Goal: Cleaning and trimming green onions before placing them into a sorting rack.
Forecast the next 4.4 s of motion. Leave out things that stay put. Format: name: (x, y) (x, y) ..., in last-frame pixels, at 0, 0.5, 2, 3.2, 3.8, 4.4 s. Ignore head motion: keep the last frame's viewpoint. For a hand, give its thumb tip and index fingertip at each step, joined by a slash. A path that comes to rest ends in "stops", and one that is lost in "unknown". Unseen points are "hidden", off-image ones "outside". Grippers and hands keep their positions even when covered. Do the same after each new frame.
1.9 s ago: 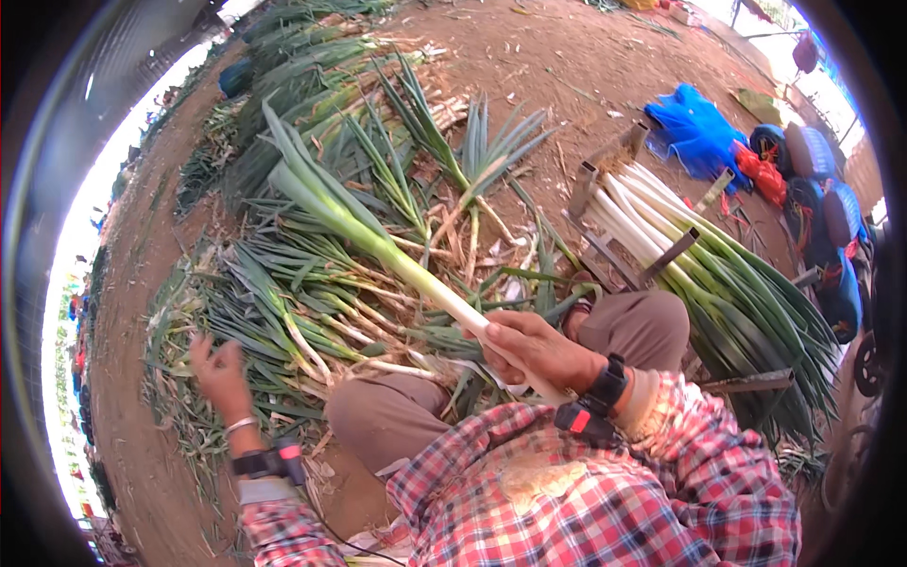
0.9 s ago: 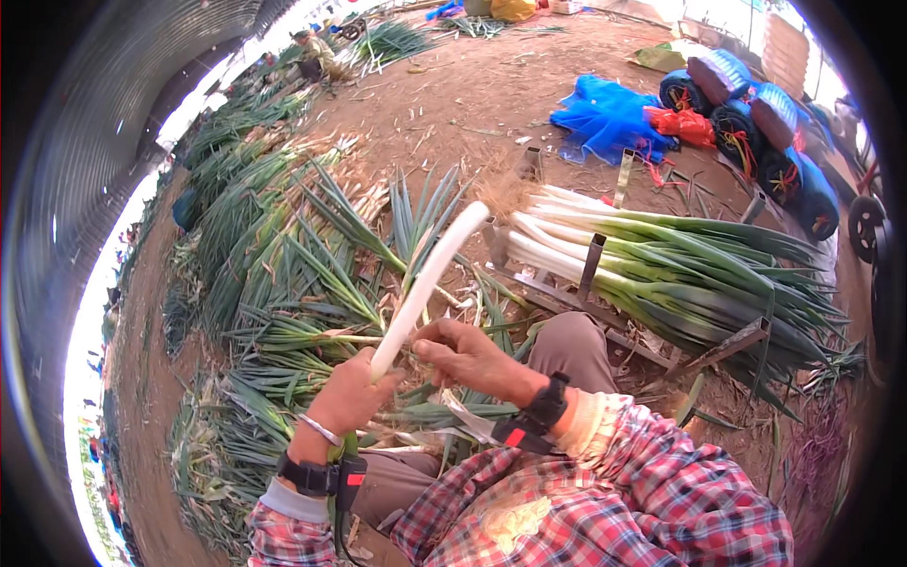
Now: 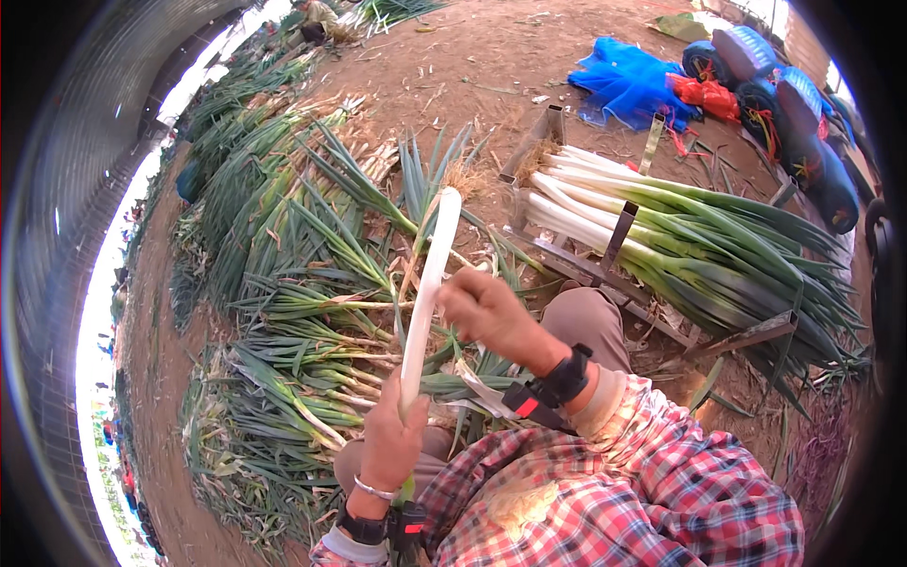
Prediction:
peeled green onion with long white stalk: (407, 404) (397, 441) (352, 420) hidden (692, 162) (688, 179)
left hand: (425, 399)/(405, 371) (408, 433)/(406, 420) (331, 384)/(361, 371) (565, 136)/(563, 103) (634, 195)/(627, 176) (657, 209)/(648, 203)
right hand: (440, 290)/(445, 308) (517, 192)/(501, 214) (415, 341)/(413, 326) unknown

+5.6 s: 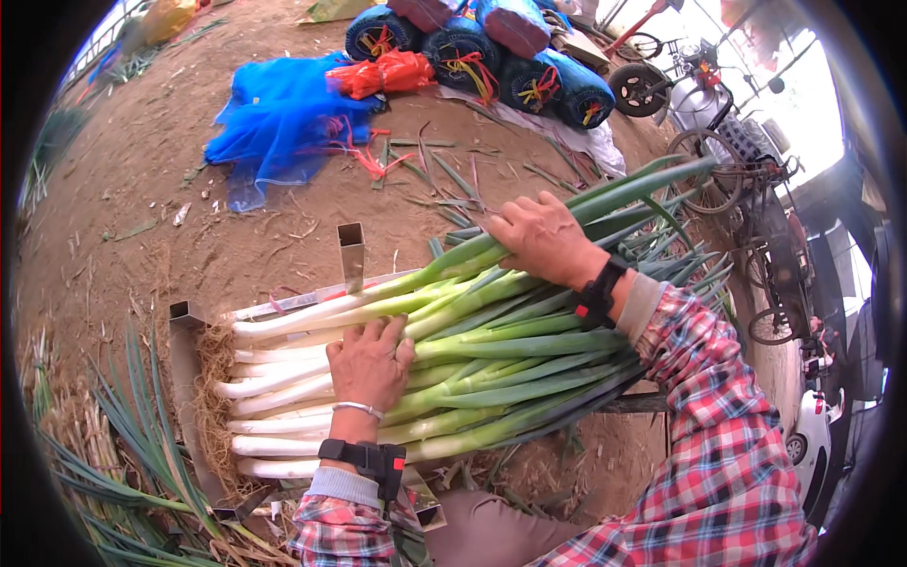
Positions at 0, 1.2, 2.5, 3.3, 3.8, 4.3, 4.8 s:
peeled green onion with long white stalk: (425, 276) (406, 292) (411, 292) (394, 293) stops
left hand: (408, 344)/(400, 321) (348, 341)/(320, 307) (347, 334)/(306, 303) (266, 331)/(267, 332) (273, 336)/(267, 325) (275, 337)/(267, 324) (283, 338)/(277, 333)
right hand: (506, 263)/(503, 234) (447, 260)/(454, 245) (513, 260)/(508, 244) (456, 286)/(451, 257) (460, 279)/(461, 255) (483, 273)/(477, 248) (472, 283)/(462, 265)

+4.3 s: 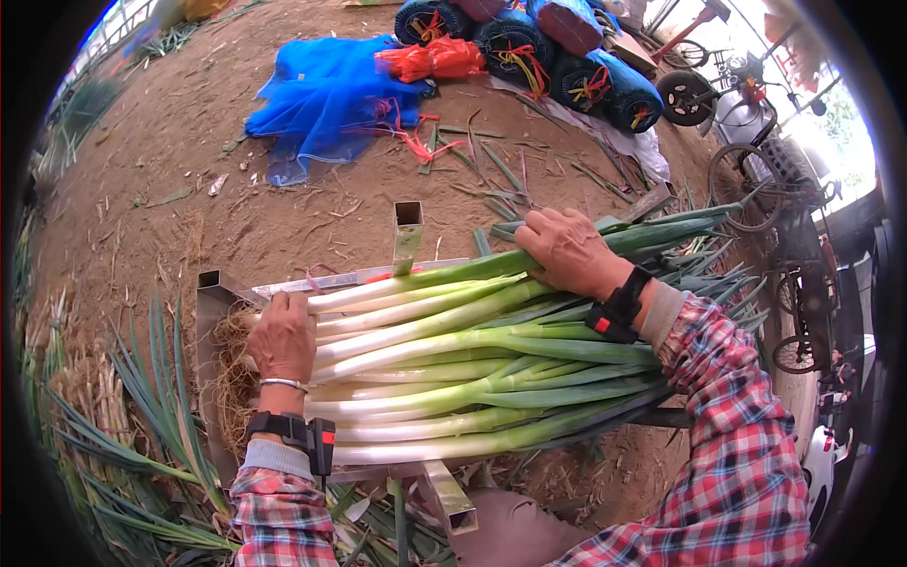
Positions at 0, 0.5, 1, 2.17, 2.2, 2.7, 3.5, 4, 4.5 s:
peeled green onion with long white stalk: (439, 276) (440, 283) (444, 284) (427, 287) (427, 288) (416, 288) (412, 288) (405, 284) (405, 284)
left hand: (310, 315)/(303, 301) (318, 316)/(312, 311) (307, 322)/(301, 311) (273, 326)/(271, 321) (271, 324)/(269, 321) (266, 314)/(264, 313) (294, 337)/(289, 337) (276, 338)/(258, 332) (314, 380)/(300, 365)
right hand: (534, 269)/(530, 242) (522, 277)/(513, 257) (491, 285)/(497, 261) (475, 294)/(482, 270) (474, 294)/(481, 269) (476, 289)/(484, 275) (480, 316)/(465, 268) (485, 315)/(464, 264) (479, 308)/(464, 264)

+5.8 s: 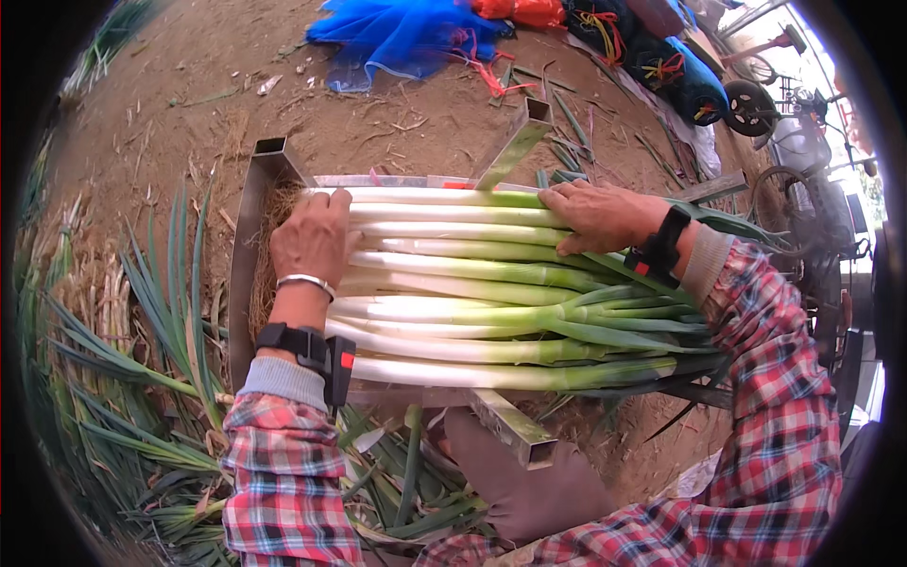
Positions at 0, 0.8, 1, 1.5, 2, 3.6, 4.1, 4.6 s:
unpeeled green onion with dry outer leaf: hidden (189, 538) (189, 538) (202, 515) outside hidden hidden hidden
left hand: (350, 235)/(337, 211) (373, 266)/(374, 258) (385, 411)/(378, 407) (248, 472)/(236, 473) (251, 508)/(246, 498) unknown
right hand: (566, 255)/(546, 199) (605, 253)/(582, 197) (601, 279)/(570, 230) (300, 546)/(264, 524) (260, 524)/(246, 508) outside outside outside

